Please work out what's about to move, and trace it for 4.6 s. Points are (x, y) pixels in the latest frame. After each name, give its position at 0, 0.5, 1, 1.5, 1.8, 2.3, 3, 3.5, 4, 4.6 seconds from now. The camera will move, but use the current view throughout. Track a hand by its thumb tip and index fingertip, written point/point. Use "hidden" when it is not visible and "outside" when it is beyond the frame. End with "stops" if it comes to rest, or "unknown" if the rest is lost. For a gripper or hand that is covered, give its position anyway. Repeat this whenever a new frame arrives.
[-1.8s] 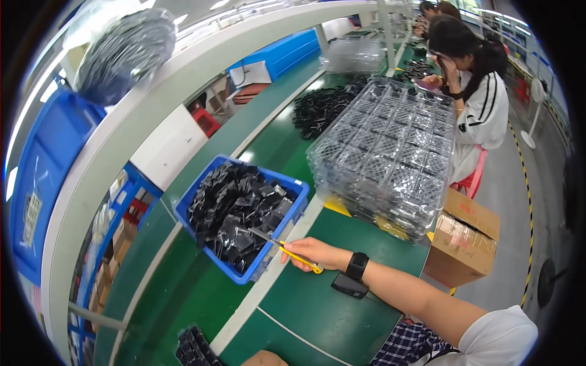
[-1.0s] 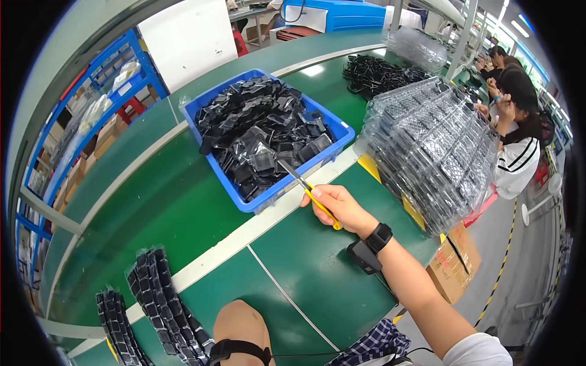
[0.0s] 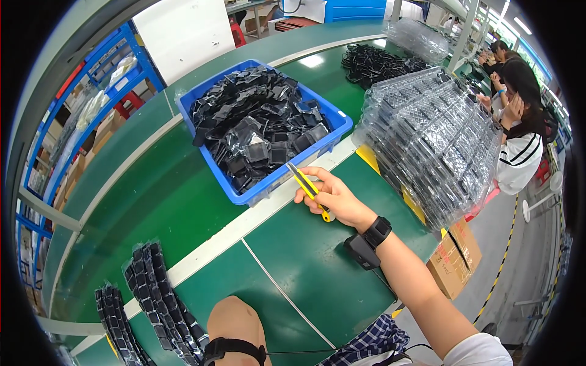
yellow and black utility knife: (310, 191) (313, 188) (312, 177) (307, 178) (298, 178) (297, 176) (297, 178) (301, 173) (307, 167) (305, 167)
left hand: outside outside outside outside outside outside outside outside (289, 154)/(277, 145) (282, 150)/(276, 151)
right hand: (312, 197)/(296, 169) (316, 201)/(298, 168) (315, 177)/(296, 161) (316, 192)/(295, 174) (302, 190)/(288, 173) (303, 187)/(287, 176) (302, 186)/(286, 179) (305, 182)/(288, 177) (311, 175)/(295, 169) (309, 176)/(294, 169)

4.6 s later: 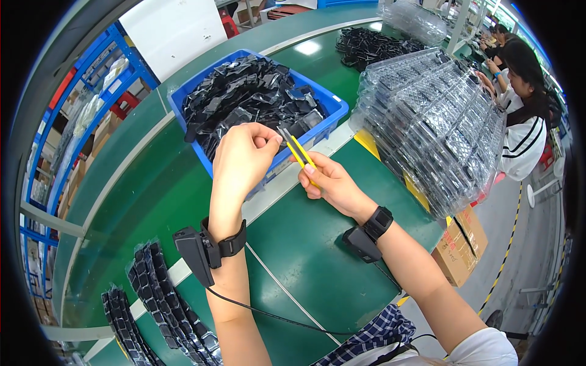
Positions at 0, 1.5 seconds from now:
left hand: (275, 140)/(269, 141) (194, 129)/(199, 129)

